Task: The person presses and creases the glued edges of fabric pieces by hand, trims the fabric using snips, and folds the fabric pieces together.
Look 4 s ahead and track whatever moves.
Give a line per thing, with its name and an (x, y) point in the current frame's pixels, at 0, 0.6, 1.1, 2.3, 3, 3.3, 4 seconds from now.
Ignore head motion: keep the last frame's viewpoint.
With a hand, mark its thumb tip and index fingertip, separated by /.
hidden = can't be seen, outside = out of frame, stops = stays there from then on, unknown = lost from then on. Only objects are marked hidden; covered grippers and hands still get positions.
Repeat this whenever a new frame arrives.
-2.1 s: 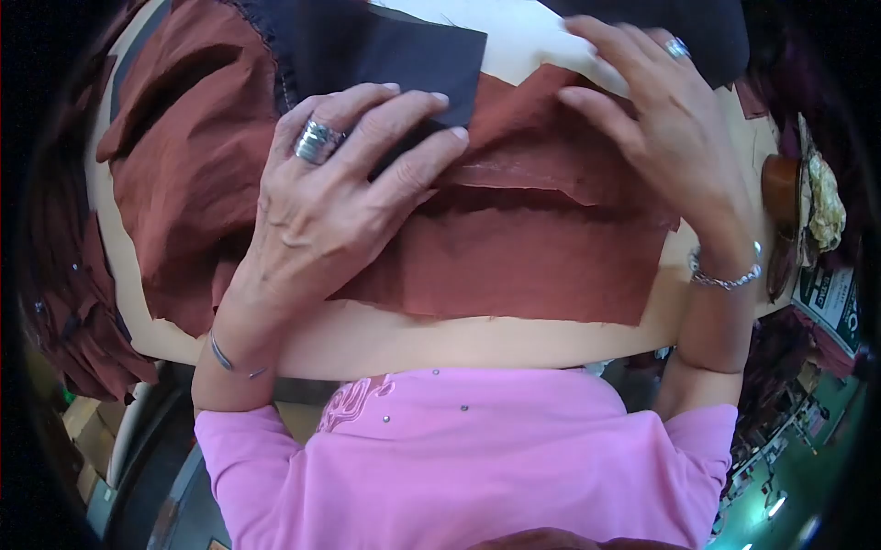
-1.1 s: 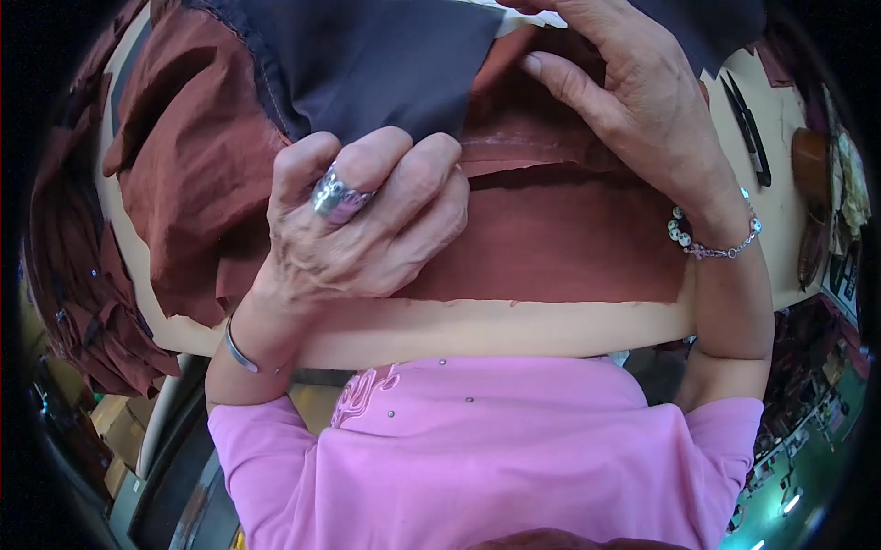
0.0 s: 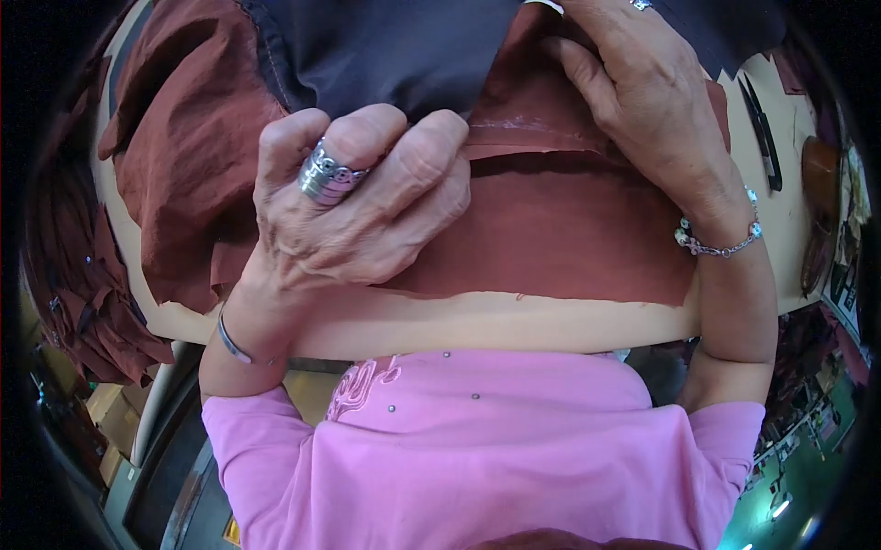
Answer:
rust-brown fabric piece with navy lining: (475, 172) (394, 167) (442, 232) (420, 181) (416, 184) (417, 179) (427, 190)
left hand: (398, 176)/(460, 154) (331, 96)/(316, 65) (411, 176)/(463, 134) (370, 156)/(392, 139) (379, 166)/(404, 141) (386, 152)/(403, 126) (387, 189)/(392, 159)
right hand: (559, 42)/outside (557, 41)/(539, 1) (557, 45)/(533, 5) (559, 50)/(534, 19) (557, 53)/(534, 27) (558, 49)/(533, 21) (560, 42)/(545, 20)

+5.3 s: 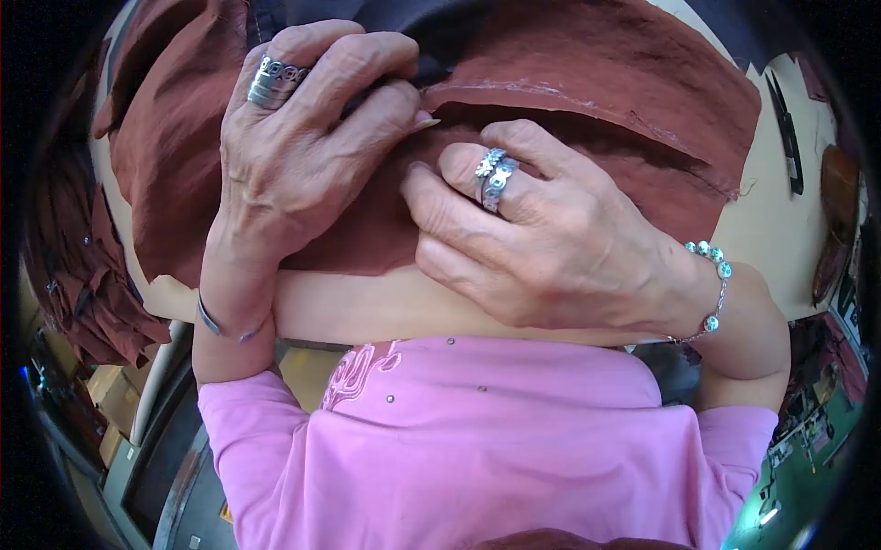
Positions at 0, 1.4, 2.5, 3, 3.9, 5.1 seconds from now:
rust-brown fabric piece with navy lining: (413, 148) (436, 160) (322, 34) (349, 34) (370, 32) (375, 20)
left hand: (393, 120)/(403, 92) (382, 193)/(402, 163) (227, 19)/outside (427, 177)/(475, 137) (583, 140)/(624, 115) (554, 132)/(571, 84)
right hand: (470, 270)/(457, 235) (478, 292)/(441, 270) (654, 57)/outside (618, 53)/outside (652, 64)/outside (647, 41)/outside

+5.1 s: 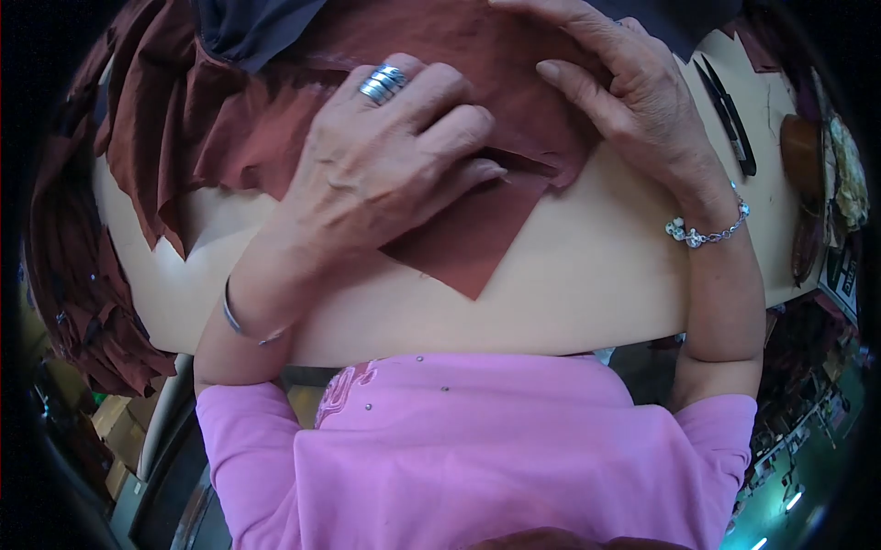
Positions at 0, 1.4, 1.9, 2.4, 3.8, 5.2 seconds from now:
rust-brown fabric piece with navy lining: (310, 103) (333, 123) (334, 122) (329, 125) (330, 137) (370, 121)
left hand: (471, 168)/(473, 124) (478, 210)/(537, 174) (477, 204)/(528, 167) (476, 227)/(538, 189) (482, 251)/(546, 199) (470, 245)/(495, 209)
right hand: (542, 65)/(494, 0) (565, 126)/(480, 24) (558, 114)/(487, 32) (566, 116)/(493, 50) (571, 92)/(513, 41) (549, 118)/(500, 50)

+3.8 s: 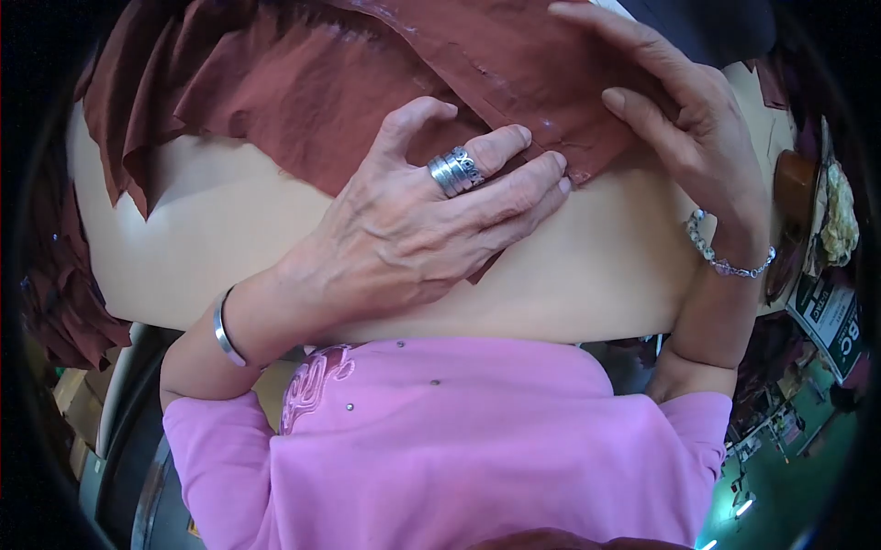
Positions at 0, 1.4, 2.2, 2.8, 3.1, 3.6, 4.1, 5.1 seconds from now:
rust-brown fabric piece with navy lining: (337, 82) (391, 71) (384, 70) (346, 57) (344, 60) (333, 68) (335, 68) (339, 63)
left hand: (484, 230)/(560, 186) (473, 222)/(508, 187) (434, 142)/(490, 80) (441, 164)/(501, 106) (445, 165)/(501, 105) (434, 153)/(491, 101) (442, 161)/(499, 103) (437, 168)/(494, 118)
right hand: (608, 86)/(563, 23) (581, 105)/(550, 27) (581, 85)/(552, 19) (569, 87)/(541, 20) (573, 84)/(541, 27) (576, 82)/(545, 31) (578, 81)/(548, 30) (581, 80)/(543, 25)

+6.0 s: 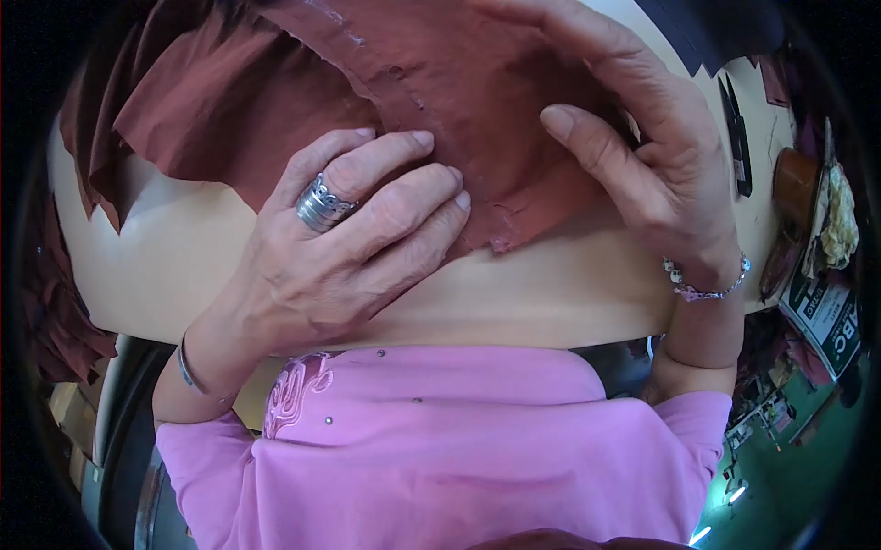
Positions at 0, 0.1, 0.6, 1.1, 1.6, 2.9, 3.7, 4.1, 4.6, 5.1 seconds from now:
rust-brown fabric piece with navy lining: (337, 103) (336, 101) (334, 101) (310, 103) (310, 90) (327, 105) (329, 103) (324, 108) (330, 128) (318, 97)
left hand: (407, 251)/(451, 202) (408, 246)/(458, 190) (404, 241)/(448, 179) (411, 265)/(464, 238) (371, 193)/(422, 141) (383, 210)/(423, 170) (388, 226)/(439, 177) (401, 246)/(462, 211) (431, 278)/(491, 257) (383, 219)/(437, 173)
right hand: (552, 113)/outside (546, 92)/outside (547, 107)/(474, 12) (543, 110)/(474, 54) (532, 57)/outside (541, 55)/outside (541, 65)/outside (522, 74)/outside (529, 71)/outside (543, 91)/(475, 29)

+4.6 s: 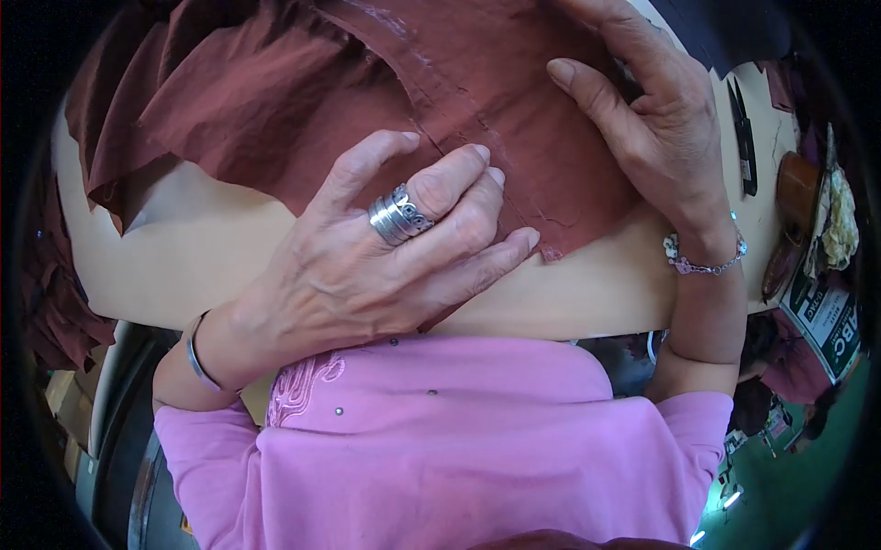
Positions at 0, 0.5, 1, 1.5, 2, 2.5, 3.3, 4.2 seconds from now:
rust-brown fabric piece with navy lining: (365, 103) (356, 71) (432, 154) (438, 162) (367, 78) (373, 89) (383, 92) (368, 95)
left hand: (455, 262)/(516, 242) (412, 198)/(470, 154) (380, 153)/(440, 101) (373, 161)/(445, 106) (398, 192)/(459, 144) (409, 207)/(463, 166) (407, 204)/(459, 159) (409, 212)/(460, 167)
right hand: (561, 64)/outside (573, 84)/(516, 20) (557, 52)/outside (555, 54)/(519, 1) (565, 48)/outside (514, 119)/outside (517, 151)/(483, 6) (506, 154)/(493, 37)

